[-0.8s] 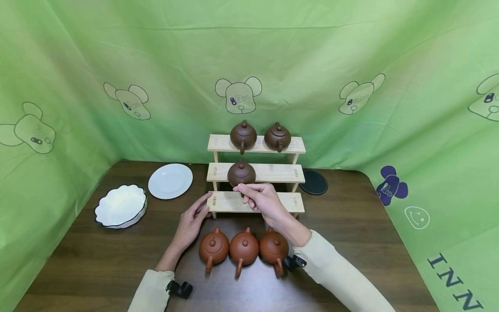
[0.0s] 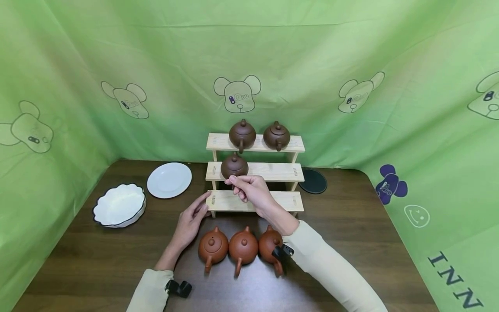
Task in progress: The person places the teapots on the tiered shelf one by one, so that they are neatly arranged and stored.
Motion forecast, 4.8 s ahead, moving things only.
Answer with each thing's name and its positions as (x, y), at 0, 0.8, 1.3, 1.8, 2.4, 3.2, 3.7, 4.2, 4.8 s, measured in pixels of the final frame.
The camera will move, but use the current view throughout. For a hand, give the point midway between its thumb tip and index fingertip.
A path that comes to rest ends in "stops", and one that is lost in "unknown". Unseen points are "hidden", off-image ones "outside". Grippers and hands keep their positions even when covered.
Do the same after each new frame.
right hand: (230, 181) (232, 182) (241, 185) (254, 189) (269, 200) (283, 220) (291, 239) (295, 255) (286, 269)

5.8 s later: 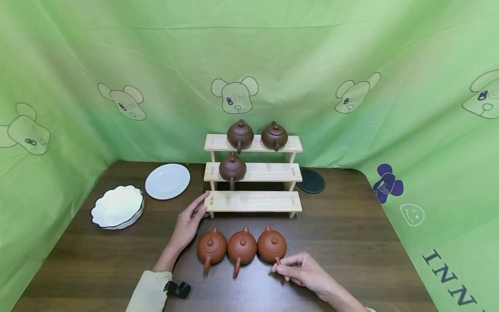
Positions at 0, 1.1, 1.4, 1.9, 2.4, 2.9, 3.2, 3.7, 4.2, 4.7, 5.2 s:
red clay teapot: (272, 246) (283, 224) (282, 217) (285, 202) (288, 189) (281, 179) (279, 174) (276, 169) stops
right hand: (278, 274) (290, 247) (290, 238) (292, 220) (294, 207) (286, 196) (282, 191) (278, 184) (281, 183) (286, 185) (291, 192)

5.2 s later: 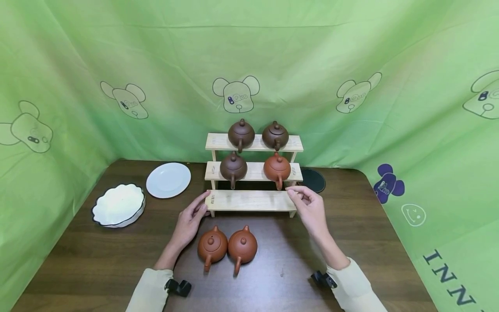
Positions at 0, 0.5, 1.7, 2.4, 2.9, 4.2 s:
right hand: (292, 191) (289, 208) (270, 249) (253, 272) (241, 278) (248, 271)

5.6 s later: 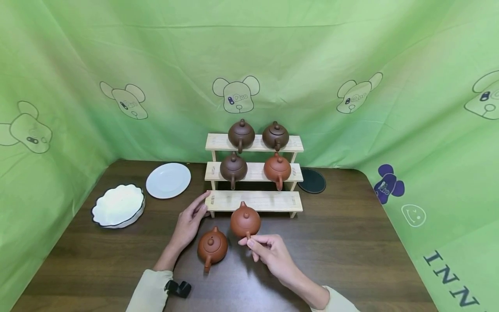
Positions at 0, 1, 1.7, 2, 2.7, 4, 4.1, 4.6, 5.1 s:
red clay teapot: (246, 222) (237, 203) (234, 199) stops
right hand: (246, 245) (234, 221) (230, 217) (230, 216) (234, 219) (237, 246) (235, 252) (223, 274) (216, 277)

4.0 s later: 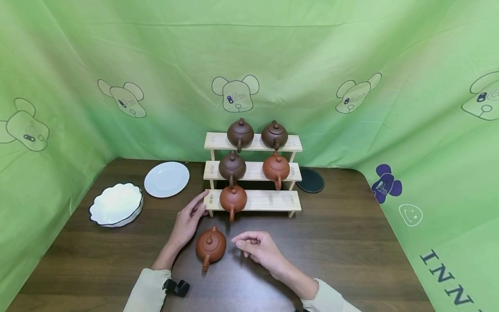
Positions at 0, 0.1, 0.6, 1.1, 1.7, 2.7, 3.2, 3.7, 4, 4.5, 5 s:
red clay teapot: (211, 245) (211, 245) (211, 245) (211, 245) (211, 245) (214, 248) (217, 249) (229, 246) (237, 246) (252, 237) (261, 223)
right hand: (236, 246) (233, 252) (222, 273) (215, 276) (211, 276) (218, 273) (221, 273) (234, 271) (243, 271) (257, 260) (267, 244)

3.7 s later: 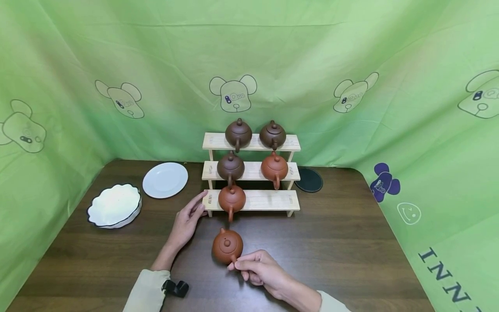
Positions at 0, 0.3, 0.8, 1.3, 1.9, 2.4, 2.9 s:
red clay teapot: (228, 246) (236, 246) (251, 236) (259, 223) (267, 208) (266, 200) (268, 197)
right hand: (233, 271) (242, 271) (256, 259) (266, 244) (270, 226) (270, 216) (271, 211)

